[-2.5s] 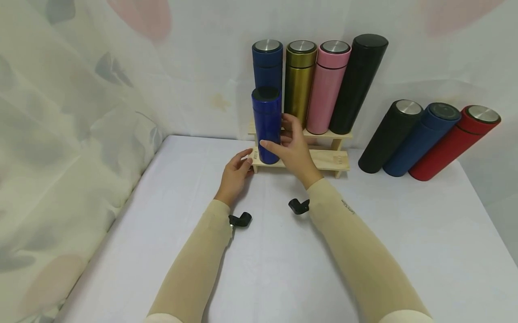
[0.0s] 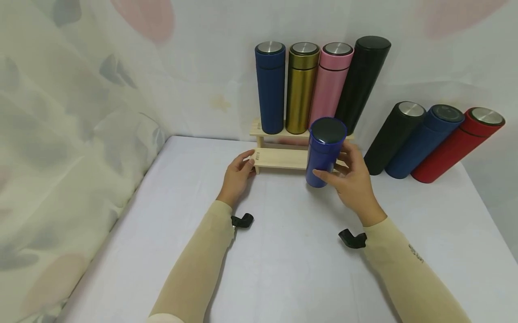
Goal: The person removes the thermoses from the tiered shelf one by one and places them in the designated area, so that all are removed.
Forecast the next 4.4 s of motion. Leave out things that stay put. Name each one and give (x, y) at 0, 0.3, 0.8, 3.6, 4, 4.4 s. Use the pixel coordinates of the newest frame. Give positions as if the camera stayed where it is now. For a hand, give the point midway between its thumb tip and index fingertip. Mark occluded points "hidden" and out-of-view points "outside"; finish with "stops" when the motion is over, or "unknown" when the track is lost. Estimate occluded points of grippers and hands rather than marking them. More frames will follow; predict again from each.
glossy royal blue thermos: (324, 152) (354, 146) (406, 134) (490, 161) (487, 161) (486, 154)
right hand: (321, 154) (348, 150) (398, 137) (492, 165) (489, 164) (489, 157)

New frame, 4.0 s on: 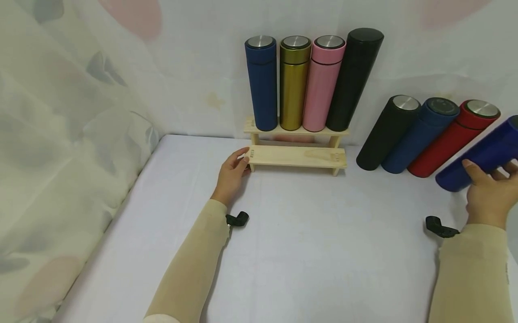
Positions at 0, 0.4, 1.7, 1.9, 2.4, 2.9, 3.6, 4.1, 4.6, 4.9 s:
right hand: (486, 157) (485, 150) (481, 147) (485, 149) (495, 149) (516, 137) (474, 114) (427, 108) (375, 110) (357, 106)

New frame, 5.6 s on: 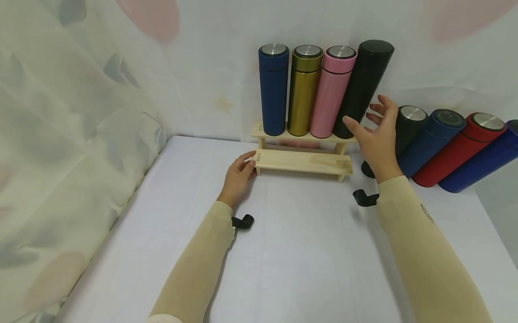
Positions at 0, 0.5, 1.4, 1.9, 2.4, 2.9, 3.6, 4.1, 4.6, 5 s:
tall all-black thermos: (362, 89) (362, 89) (362, 90) (363, 93) (361, 111) (369, 130) (391, 147) (400, 157) (402, 164) (401, 165)
right hand: (359, 105) (356, 101) (354, 100) (354, 104) (351, 124) (358, 143) (380, 159) (390, 169) (393, 174) (392, 175)

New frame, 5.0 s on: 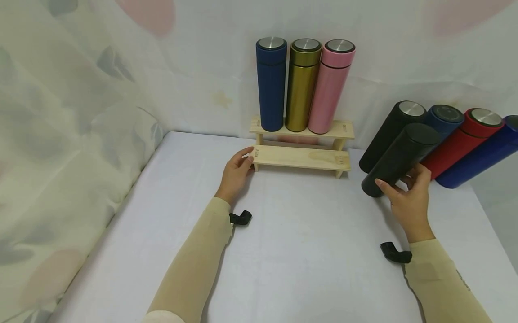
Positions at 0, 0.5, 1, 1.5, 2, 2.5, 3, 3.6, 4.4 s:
right hand: (389, 170) (388, 169) (389, 169) (398, 166) (418, 160) (429, 157) (417, 160) (377, 143) (337, 111)

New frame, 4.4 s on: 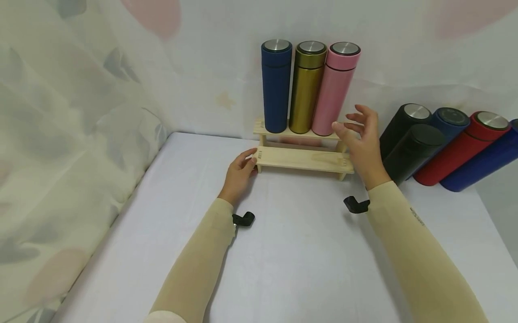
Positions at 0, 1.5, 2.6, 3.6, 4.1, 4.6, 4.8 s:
pink thermos: (334, 89) (336, 89) (348, 113) (381, 148) (405, 150) (444, 146) (455, 144)
right hand: (342, 114) (328, 94) (338, 118) (368, 156) (391, 160) (426, 155) (439, 153)

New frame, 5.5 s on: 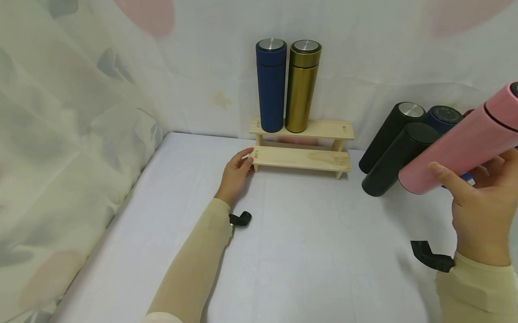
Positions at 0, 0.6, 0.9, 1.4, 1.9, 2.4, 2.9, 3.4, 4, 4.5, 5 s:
pink thermos: (467, 144) (465, 145) (464, 146) (461, 151) (448, 158) (438, 164) stops
right hand: (456, 147) (457, 153) (457, 153) (450, 156) (438, 162) (431, 167) (426, 168) (424, 169) (435, 164) (451, 157) (475, 151)

